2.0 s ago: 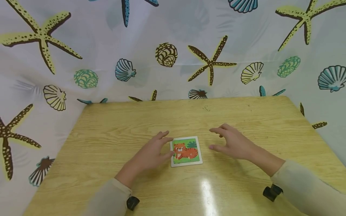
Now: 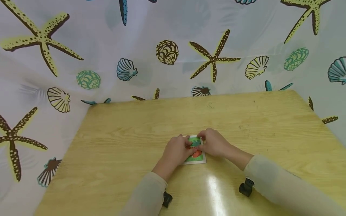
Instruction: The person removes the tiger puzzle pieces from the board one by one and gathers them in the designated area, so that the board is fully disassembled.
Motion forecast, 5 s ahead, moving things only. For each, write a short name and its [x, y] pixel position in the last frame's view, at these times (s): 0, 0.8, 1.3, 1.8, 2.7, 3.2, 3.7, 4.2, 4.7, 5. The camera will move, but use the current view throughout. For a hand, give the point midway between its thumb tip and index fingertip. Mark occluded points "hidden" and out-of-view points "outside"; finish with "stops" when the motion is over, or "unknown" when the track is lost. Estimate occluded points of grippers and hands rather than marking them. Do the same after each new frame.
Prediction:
green and teal corner puzzle piece: [196, 142] [196, 142] [196, 141] [196, 141] [199, 142] [203, 136] [210, 134] stops
right hand: [186, 139] [186, 139] [187, 139] [187, 140] [190, 136] [193, 132] [201, 130] [200, 132] stops

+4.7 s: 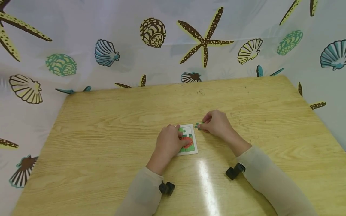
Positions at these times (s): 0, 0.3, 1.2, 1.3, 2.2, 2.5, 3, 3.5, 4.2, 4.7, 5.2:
orange puzzle piece with teal tabs: [188, 140] [188, 140] [188, 140] [188, 140] [188, 139] [188, 139] [187, 139] [191, 136] [200, 131] [207, 127] [211, 125]
right hand: [189, 124] [189, 124] [184, 126] [183, 129] [178, 135] [179, 135] [178, 133] [182, 129] [190, 125] [196, 121] [199, 119]

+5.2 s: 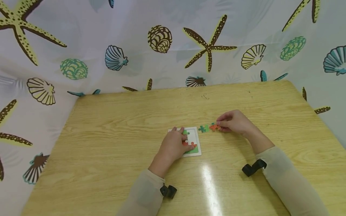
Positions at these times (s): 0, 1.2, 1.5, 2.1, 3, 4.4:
right hand: [203, 121] [204, 123] [204, 123] [205, 124] [205, 123] [185, 141]

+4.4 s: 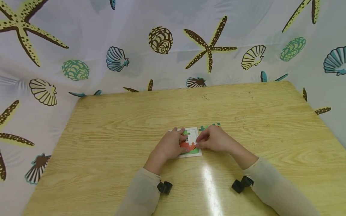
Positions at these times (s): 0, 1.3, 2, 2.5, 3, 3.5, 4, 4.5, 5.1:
orange and green corner puzzle piece: [194, 149] [194, 147] [195, 146] [198, 141] [199, 138] [202, 136] [208, 133] [217, 130] [227, 127]
right hand: [185, 141] [185, 144] [184, 141] [187, 137] [188, 135] [191, 131] [197, 128] [205, 125] [215, 122]

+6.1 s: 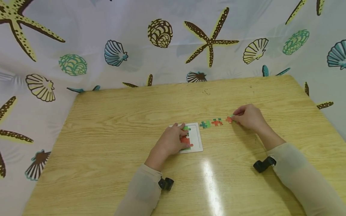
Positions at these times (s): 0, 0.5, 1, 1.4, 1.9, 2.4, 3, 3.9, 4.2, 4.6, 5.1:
right hand: [217, 116] [217, 116] [217, 117] [217, 117] [217, 117] [214, 118] [202, 126] [187, 127] [183, 128] [180, 128] [179, 129]

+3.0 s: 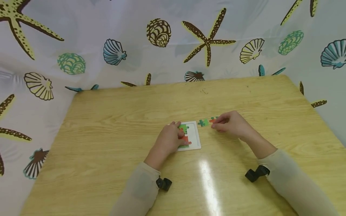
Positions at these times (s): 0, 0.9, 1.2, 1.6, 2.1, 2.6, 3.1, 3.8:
right hand: [200, 124] [186, 126] [181, 126] [179, 127] [178, 128] [176, 128] [176, 127] [180, 120]

